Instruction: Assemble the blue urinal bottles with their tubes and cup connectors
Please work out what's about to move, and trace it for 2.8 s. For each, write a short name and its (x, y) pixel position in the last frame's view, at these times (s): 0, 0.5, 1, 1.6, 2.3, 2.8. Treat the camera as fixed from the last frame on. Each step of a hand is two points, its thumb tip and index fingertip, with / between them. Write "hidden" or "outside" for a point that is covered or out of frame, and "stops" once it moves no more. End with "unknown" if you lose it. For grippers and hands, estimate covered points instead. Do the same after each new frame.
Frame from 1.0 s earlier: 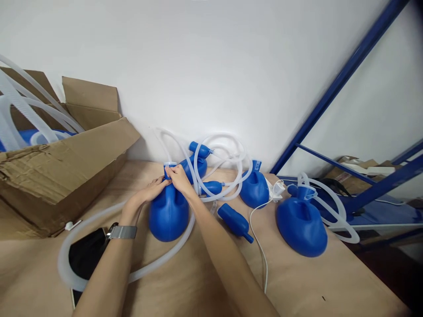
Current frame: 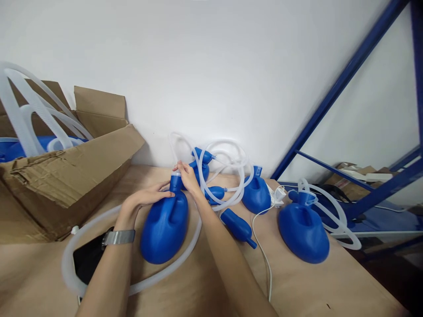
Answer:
large blue urinal bottle: (165, 225) (169, 227) (166, 224) (152, 214) stops
translucent corrugated tube with cap: (171, 268) (173, 272) (175, 265) (174, 252) stops
left hand: (175, 193)/(176, 178) (175, 190)/(172, 186) (175, 194)/(180, 189) (165, 195)/(175, 189) (169, 196)/(173, 190) (173, 201)/(174, 192)
right hand: (177, 162)/(174, 170) (173, 173)/(168, 174) (186, 164)/(182, 168) (184, 185)/(183, 182) (177, 189)/(179, 185) (177, 185)/(178, 184)

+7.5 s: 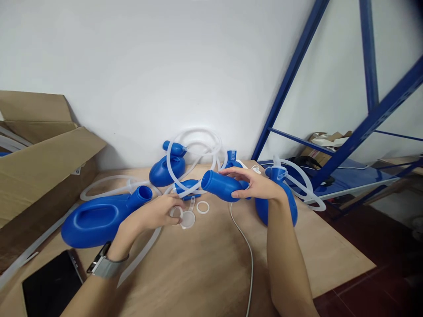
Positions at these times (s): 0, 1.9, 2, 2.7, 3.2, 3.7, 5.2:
large blue urinal bottle: (102, 218) (102, 218) (102, 218) (102, 218) (110, 227) (106, 225) (111, 225)
blue cup connector with handle: (223, 186) (225, 212) stops
white plastic ring: (203, 207) (203, 207) (203, 207) (189, 188) (148, 188) (145, 190) (137, 198)
right hand: (229, 196)/(217, 173) (224, 211)/(209, 196) (225, 207)/(211, 190) (202, 200)/(191, 180) (140, 193)/(137, 174) (146, 186)/(140, 182) (131, 198)/(130, 183)

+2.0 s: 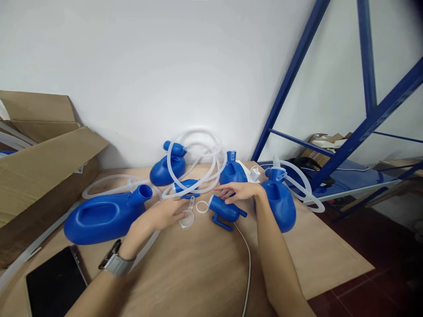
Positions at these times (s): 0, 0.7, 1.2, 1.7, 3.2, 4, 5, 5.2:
large blue urinal bottle: (104, 217) (104, 217) (111, 224) (108, 222) (112, 223) (106, 224) (114, 222) (116, 225)
translucent corrugated tube with cap: (147, 247) (147, 247) (147, 247) (147, 247) (147, 247) hidden (147, 258) (152, 257)
white plastic ring: (202, 207) (188, 187) (148, 187) (146, 189) (138, 197) (139, 194) (148, 188) (151, 189)
left hand: (188, 213)/(195, 201) (185, 194)/(184, 198) (145, 193)/(153, 177) (146, 195)/(150, 185) (133, 210)/(134, 191) (117, 212)/(120, 189) (134, 206)/(129, 188) (136, 207)/(132, 188)
right hand: (224, 206)/(211, 190) (201, 199)/(191, 179) (141, 191)/(139, 173) (147, 185)/(141, 181) (132, 197)/(131, 182) unknown

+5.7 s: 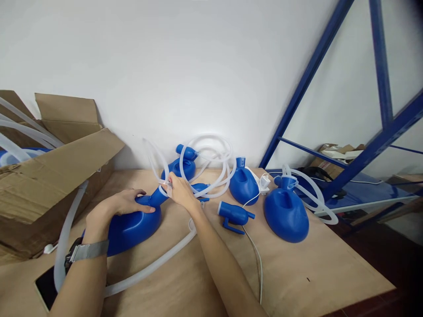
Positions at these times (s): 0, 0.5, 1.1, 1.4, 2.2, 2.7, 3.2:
left hand: (154, 209)/(146, 193) (155, 208)/(147, 191) (157, 208)/(151, 196) (157, 207)/(154, 202) (149, 193)/(156, 186) (154, 195)/(153, 196) (152, 195)/(148, 200)
right hand: (163, 184)/(167, 184) (158, 196)/(156, 184) (152, 194)/(151, 184) (154, 195)/(154, 182) (147, 202)/(150, 187) (151, 196)/(152, 189) (148, 196)/(150, 187)

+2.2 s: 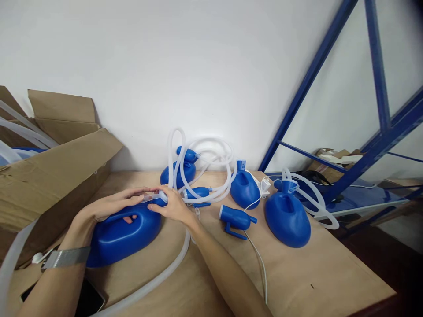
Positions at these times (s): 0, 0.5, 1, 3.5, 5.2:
large blue urinal bottle: (126, 232) (124, 232) (123, 230) (142, 237) (142, 237)
white plastic ring: (221, 212) (221, 212) (221, 212) (221, 212) (238, 206)
left hand: (150, 198)/(156, 190) (154, 200)/(153, 200) (153, 199)/(147, 205) unknown
right hand: (147, 206)/(149, 191) (151, 200)/(152, 193) (148, 200)/(150, 191) (193, 247)/(191, 225) (253, 223)/(230, 200)

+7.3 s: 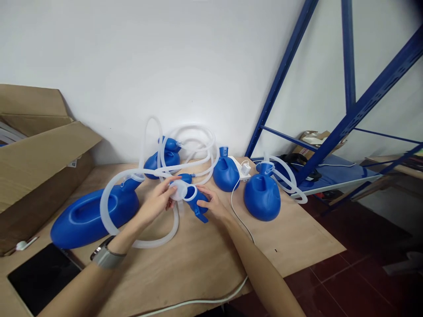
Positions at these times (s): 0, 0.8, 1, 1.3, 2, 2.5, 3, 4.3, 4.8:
blue cup connector with handle: (196, 202) (199, 210) (199, 211) (199, 214) (201, 215) (203, 215) (204, 211) hidden (199, 211)
translucent round lid with strap: (178, 189) (192, 218) (193, 219) (190, 212) (186, 209) (192, 209) hidden hidden hidden
left hand: (179, 184)/(181, 180) (190, 189)/(194, 184) (193, 196)/(194, 181) (198, 201)/(196, 179) (196, 212)/(192, 215) (198, 211)/(201, 215) (198, 210)/(205, 208) (196, 208)/(208, 195) (203, 211)/(207, 208)
right hand: (195, 203)/(192, 189) (189, 213)/(187, 197) (190, 214)/(188, 198) (190, 208)/(188, 198) (192, 204)/(191, 201) (194, 201)/(192, 199) (198, 195)/(196, 193) unknown

